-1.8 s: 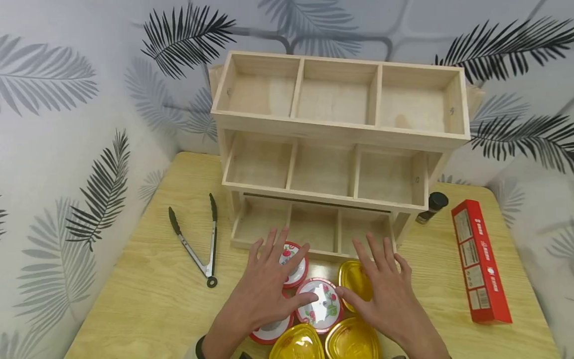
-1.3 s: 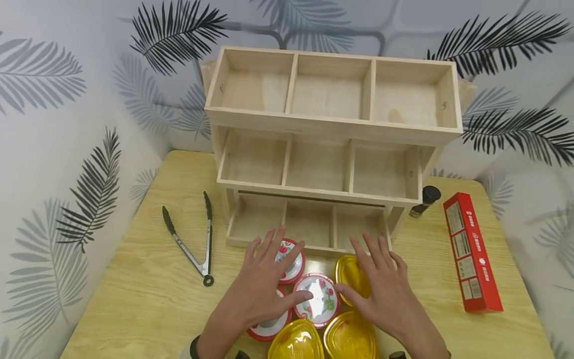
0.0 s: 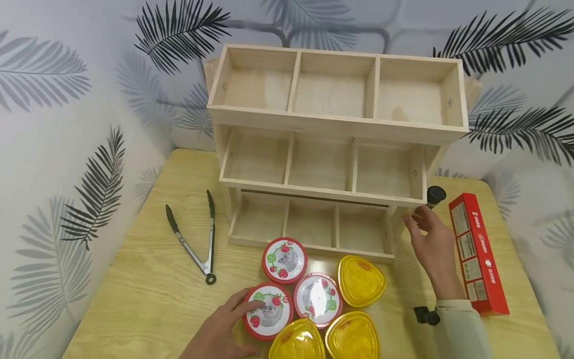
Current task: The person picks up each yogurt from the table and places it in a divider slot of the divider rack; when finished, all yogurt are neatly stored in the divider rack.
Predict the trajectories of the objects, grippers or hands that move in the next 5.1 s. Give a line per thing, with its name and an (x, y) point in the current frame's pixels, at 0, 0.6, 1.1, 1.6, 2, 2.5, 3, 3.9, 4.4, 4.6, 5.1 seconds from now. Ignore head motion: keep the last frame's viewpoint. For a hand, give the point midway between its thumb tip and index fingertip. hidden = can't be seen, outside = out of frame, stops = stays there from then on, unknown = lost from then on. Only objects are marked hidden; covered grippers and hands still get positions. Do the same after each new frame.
red-lidded yogurt cup: (267, 311) (248, 305) (231, 246) (258, 213) stops
yellow-lidded triangular yogurt cup: (297, 343) (297, 343) (297, 343) (297, 343) (297, 343) (297, 343) (297, 343) (299, 347) (292, 348) (285, 340) (303, 227)
left hand: (269, 315) (249, 305) (232, 254) (259, 217) (263, 218) (262, 218) (250, 238) (302, 331) (291, 343) (283, 336) (299, 236)

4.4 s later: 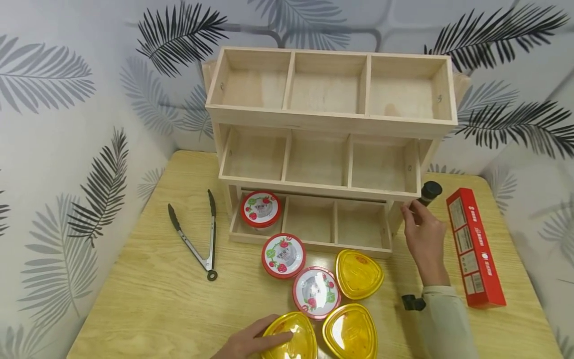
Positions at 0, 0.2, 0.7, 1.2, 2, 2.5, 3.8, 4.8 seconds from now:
yellow-lidded triangular yogurt cup: (290, 339) (283, 330) (300, 222) (315, 218) (314, 215) stops
left hand: (289, 335) (281, 327) (296, 231) (310, 223) (313, 216) (319, 214) (246, 204) (237, 174)
right hand: (398, 200) (398, 200) (398, 200) (398, 201) (398, 201) (398, 201) (398, 201) (358, 316)

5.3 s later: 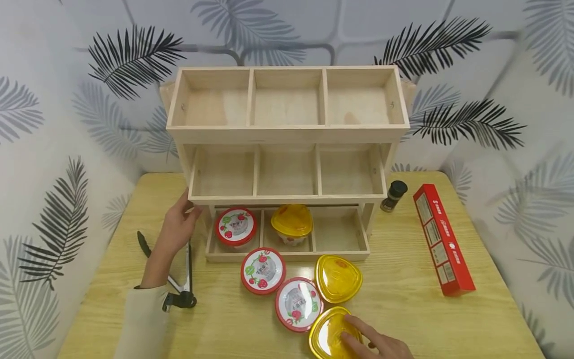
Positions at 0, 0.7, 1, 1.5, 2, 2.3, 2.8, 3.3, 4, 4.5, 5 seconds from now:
yellow-lidded triangular yogurt cup: (335, 335) (356, 335) (366, 335) (382, 250) (348, 226) (345, 225) (339, 224) stops

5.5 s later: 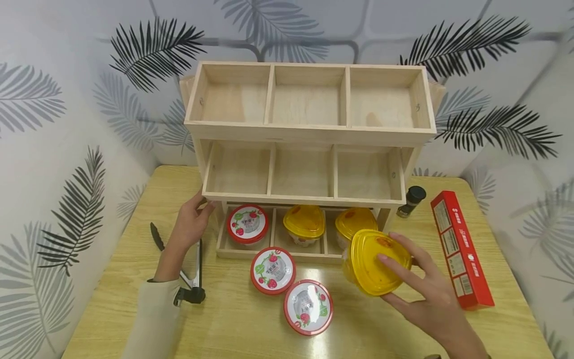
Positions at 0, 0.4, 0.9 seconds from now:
yellow-lidded triangular yogurt cup: (378, 262) (437, 176) (428, 49)
right hand: (374, 267) (429, 188) (416, 69)

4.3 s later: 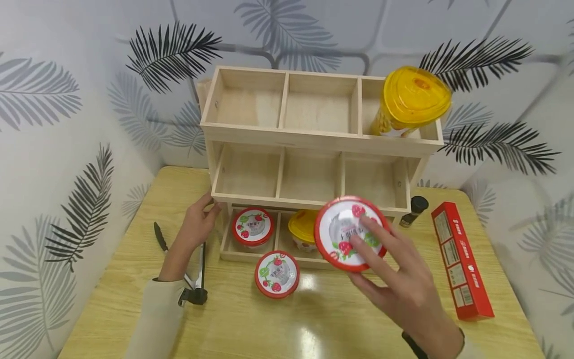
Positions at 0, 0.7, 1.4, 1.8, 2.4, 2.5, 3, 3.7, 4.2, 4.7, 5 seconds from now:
red-lidded yogurt cup: (352, 234) (318, 77) (317, 99) stops
red-lidded yogurt cup: (277, 274) (277, 274) (277, 274) (277, 274) (277, 274) (277, 274) (277, 274) (279, 276) (281, 279) (208, 112) (233, 74)
left hand: (229, 193) (229, 193) (228, 194) (228, 193) (228, 193) (228, 193) (238, 224) (285, 276) (286, 274) (229, 126) (247, 90)
right hand: (345, 250) (307, 101) (306, 116) (325, 135) (404, 208) (399, 211) (390, 215) stops

